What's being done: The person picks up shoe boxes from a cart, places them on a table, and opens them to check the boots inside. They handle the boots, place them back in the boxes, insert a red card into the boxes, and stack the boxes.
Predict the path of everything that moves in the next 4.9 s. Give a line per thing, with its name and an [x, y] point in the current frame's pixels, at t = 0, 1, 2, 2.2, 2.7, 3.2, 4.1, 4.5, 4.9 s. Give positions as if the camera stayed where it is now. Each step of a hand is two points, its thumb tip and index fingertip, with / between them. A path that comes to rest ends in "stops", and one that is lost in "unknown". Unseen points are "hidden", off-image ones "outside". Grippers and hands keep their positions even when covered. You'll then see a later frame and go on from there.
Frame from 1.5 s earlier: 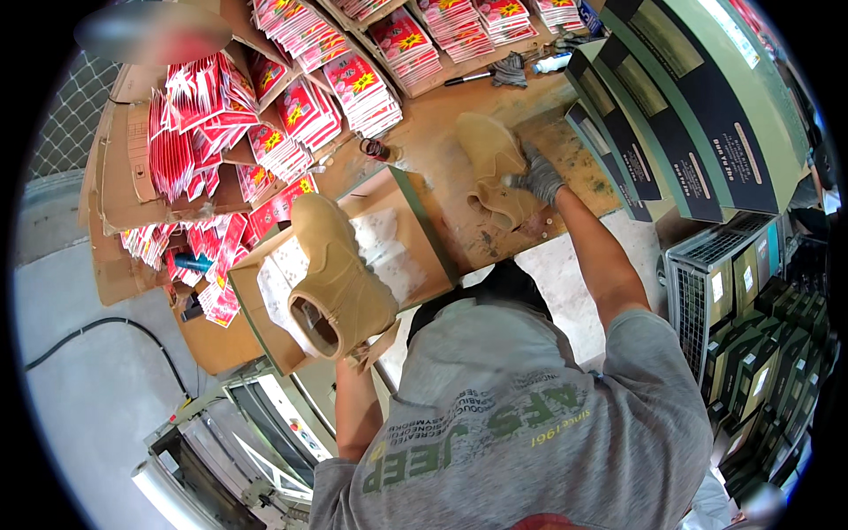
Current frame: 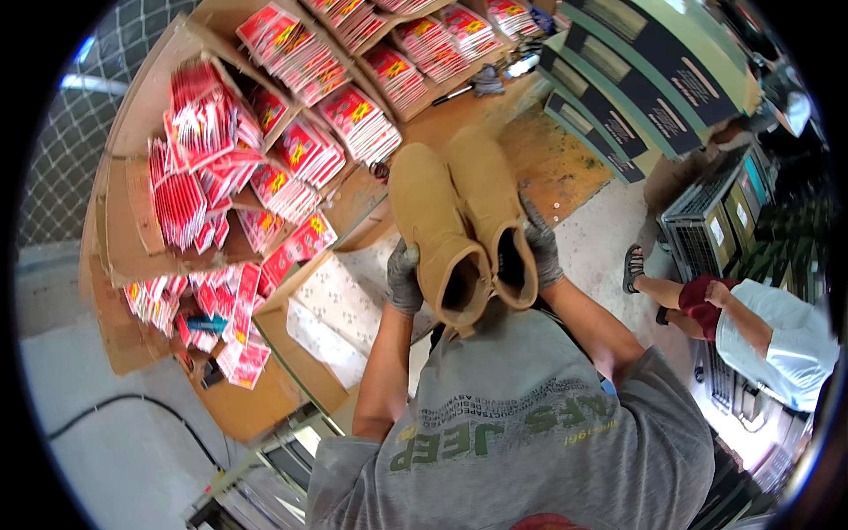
tan boot: [435, 232] [396, 288] hidden hidden hidden hidden hidden hidden hidden
tan boot: [493, 212] [495, 191] [468, 173] [465, 167] [442, 205] [381, 227] [267, 250] [252, 266] [323, 227]
white patterned tissue paper: [338, 311] [323, 322] [396, 291] stops
left hand: [413, 250]/[426, 222] [345, 342]/[322, 376] [502, 227]/[489, 212] [510, 233]/[494, 219] [415, 202]/[398, 181] [335, 229]/[352, 204] [192, 269]/[206, 215] [191, 314]/[197, 245] [338, 277]/[321, 265]
right hand: [524, 220]/[514, 194] [511, 231]/[519, 212] [526, 198]/[499, 193] [524, 193]/[497, 188] [500, 236]/[475, 216] [427, 257]/[420, 191] [331, 241]/[246, 185] [370, 318]/[243, 219] [335, 251]/[315, 205]

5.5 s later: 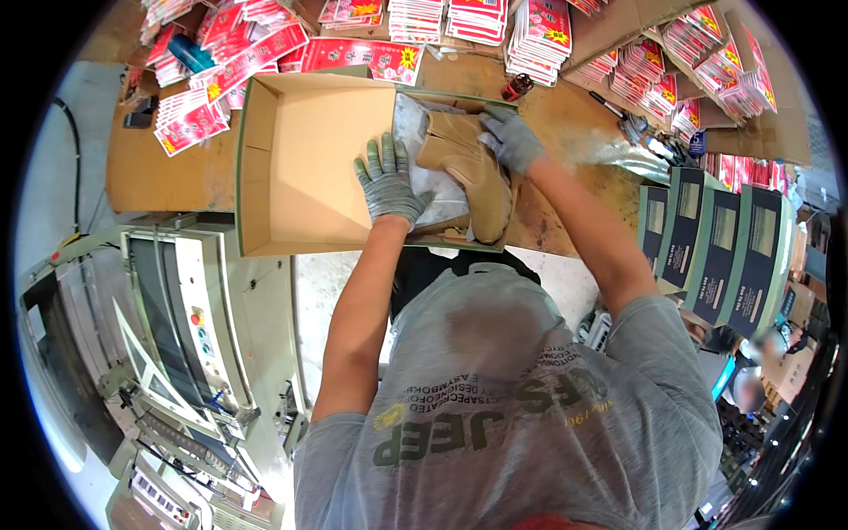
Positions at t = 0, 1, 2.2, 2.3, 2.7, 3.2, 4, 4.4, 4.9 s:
tan boot: [470, 170] [416, 126] stops
green cardboard shoe box: [382, 166] [388, 171] [325, 138] [325, 138] [331, 135] [327, 132] stops
white patterned tissue paper: [427, 179] [368, 152] stops
left hand: [431, 192]/[399, 142] [377, 265]/[368, 251] [286, 214]/[279, 210] [285, 214]/[281, 212] [327, 229]/[324, 233] [313, 166]/[316, 147] outside outside outside
right hand: [485, 138]/[485, 107] [504, 206]/[502, 203] [442, 176]/[448, 162] [442, 175]/[450, 163] [449, 177]/[466, 162] [440, 155]/[472, 128] [453, 157]/[482, 128] stops

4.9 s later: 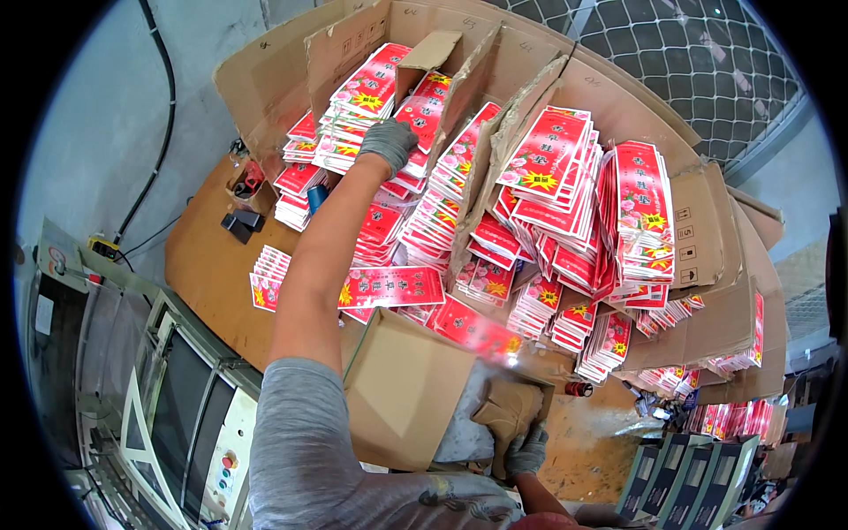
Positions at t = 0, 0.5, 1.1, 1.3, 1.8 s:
left hand: [405, 148]/[409, 144] [388, 158]/[392, 136] [398, 146]/[400, 142] [402, 153]/[393, 126] [409, 156]/[406, 167]
right hand: [520, 439]/[546, 421] [518, 436]/[544, 420] [471, 325]/[482, 292] [408, 199]/[404, 164] [414, 155]/[420, 151]

